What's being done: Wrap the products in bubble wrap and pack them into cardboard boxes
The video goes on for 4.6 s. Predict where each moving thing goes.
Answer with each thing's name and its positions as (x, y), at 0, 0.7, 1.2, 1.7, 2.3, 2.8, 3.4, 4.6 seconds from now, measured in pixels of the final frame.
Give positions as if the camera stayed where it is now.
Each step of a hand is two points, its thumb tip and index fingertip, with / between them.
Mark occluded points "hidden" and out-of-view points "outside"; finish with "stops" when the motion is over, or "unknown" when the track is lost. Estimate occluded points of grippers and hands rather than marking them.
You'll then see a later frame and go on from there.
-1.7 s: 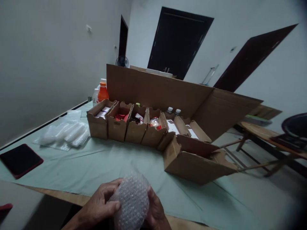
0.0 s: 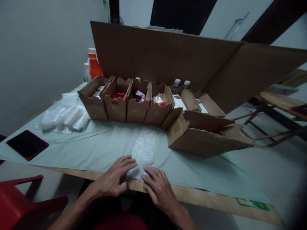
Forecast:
bubble wrap sheet: (143, 154) (143, 151) (145, 151) (144, 150) (143, 157) (142, 155) (143, 157) (295, 146)
left hand: (121, 183)/(137, 164) (132, 164)/(134, 165) (133, 158)/(135, 154) (134, 166)/(139, 160) (135, 167)/(140, 160) (134, 159)/(137, 153) (133, 160)/(134, 156) (189, 144)/(197, 145)
right hand: (148, 186)/(141, 178) (148, 169)/(147, 160) (153, 170)/(151, 160) (147, 168)/(141, 163) (148, 170)/(142, 166) (145, 167)/(141, 161) (145, 158)/(144, 153) outside/(305, 146)

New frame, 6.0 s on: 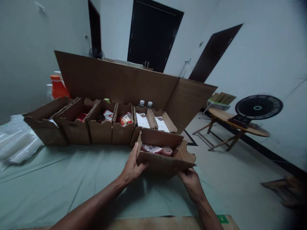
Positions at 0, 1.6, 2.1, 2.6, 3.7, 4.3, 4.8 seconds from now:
cardboard box with red packets: (162, 157) (138, 189) (147, 187) hidden (179, 131) (169, 130) (169, 130)
cardboard box with white carton: (163, 123) (163, 123) (163, 123) (163, 123) (163, 123) (162, 131) (164, 148)
left hand: (145, 162)/(137, 143) (114, 188)/(113, 159) (118, 186)/(119, 166) (130, 185)/(131, 167) (129, 187)/(134, 177) (127, 184)/(132, 175) (134, 186)/(135, 165)
right hand: (172, 165)/(173, 164) (157, 207)/(162, 203) (161, 201)/(171, 178) unknown

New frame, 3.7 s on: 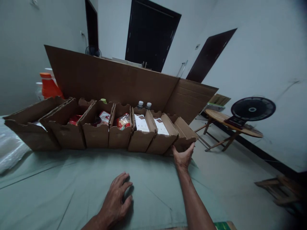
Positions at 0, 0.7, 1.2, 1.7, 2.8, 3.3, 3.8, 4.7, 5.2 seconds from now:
cardboard box with white carton: (162, 134) (162, 134) (164, 153) (167, 176) (141, 148) stops
bubble wrap sheet: hidden hidden hidden hidden outside outside outside outside (52, 219)
left hand: (127, 196)/(132, 185) (125, 193)/(131, 183) (132, 196)/(134, 172) (132, 187)/(135, 169) (12, 183)/(23, 171) outside unknown
right hand: (171, 144)/(193, 142) (165, 143)/(163, 141) unknown

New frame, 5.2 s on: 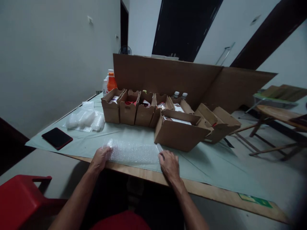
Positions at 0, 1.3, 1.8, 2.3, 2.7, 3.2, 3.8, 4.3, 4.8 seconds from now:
bubble wrap sheet: (134, 153) (152, 158) (147, 157) (155, 144) (151, 157) (154, 144) (150, 151) (148, 153) (149, 154)
left hand: (112, 148)/(110, 151) (130, 155)/(133, 146) (124, 146)/(129, 142) (125, 139)/(129, 141) (119, 153)/(123, 156) (121, 142)/(125, 145) (147, 161)/(152, 142) (128, 158)/(130, 146) (122, 148)/(118, 150)
right hand: (160, 155)/(159, 155) (178, 162)/(179, 155) (174, 155)/(168, 152) (184, 156)/(179, 154) (184, 170)/(176, 168) (188, 164)/(179, 161) (155, 158)/(152, 146) (167, 167)/(168, 155) (175, 156)/(176, 156)

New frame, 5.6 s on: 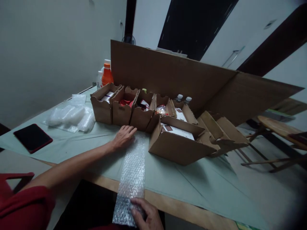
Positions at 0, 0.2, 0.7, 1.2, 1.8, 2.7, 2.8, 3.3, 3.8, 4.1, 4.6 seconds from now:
bubble wrap sheet: (133, 177) (133, 174) (135, 158) (135, 157) (137, 157) (136, 156) (136, 157) (136, 152) (137, 166) (149, 180) (221, 133)
left hand: (131, 139)/(136, 134) (110, 184)/(130, 173) (124, 174)/(126, 157) (123, 180)/(129, 174) (122, 173)/(128, 168) (128, 163)/(131, 156) (127, 167)/(133, 159) (128, 153)/(129, 147) (138, 171)/(139, 163) (143, 187)/(147, 163) (164, 138)/(170, 135)
right hand: (133, 208)/(131, 200) (140, 202)/(134, 200) (148, 190)/(147, 179) (139, 179)/(133, 177) (139, 175)/(135, 172) (137, 170)/(135, 163) (138, 167)/(136, 161) (139, 160)/(138, 153) (141, 172)/(143, 159) (148, 182)/(147, 179) (221, 136)/(225, 134)

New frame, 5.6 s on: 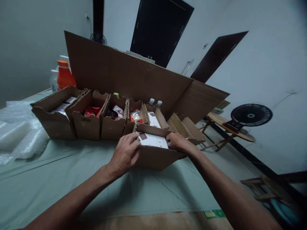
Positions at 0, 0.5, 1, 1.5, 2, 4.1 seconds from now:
cardboard box with white carton: (156, 148) (155, 148) (138, 165) (184, 153) (185, 157) (174, 148)
left hand: (137, 148)/(142, 146) (134, 155)/(127, 135) (114, 177)/(110, 156) (132, 170)/(126, 134) (142, 171)/(132, 134) (174, 195)/(177, 172)
right hand: (171, 143)/(167, 145) (176, 158)/(177, 149) (158, 176)/(156, 166) (192, 173)/(189, 159) (188, 175)/(187, 165) (187, 157)/(177, 154)

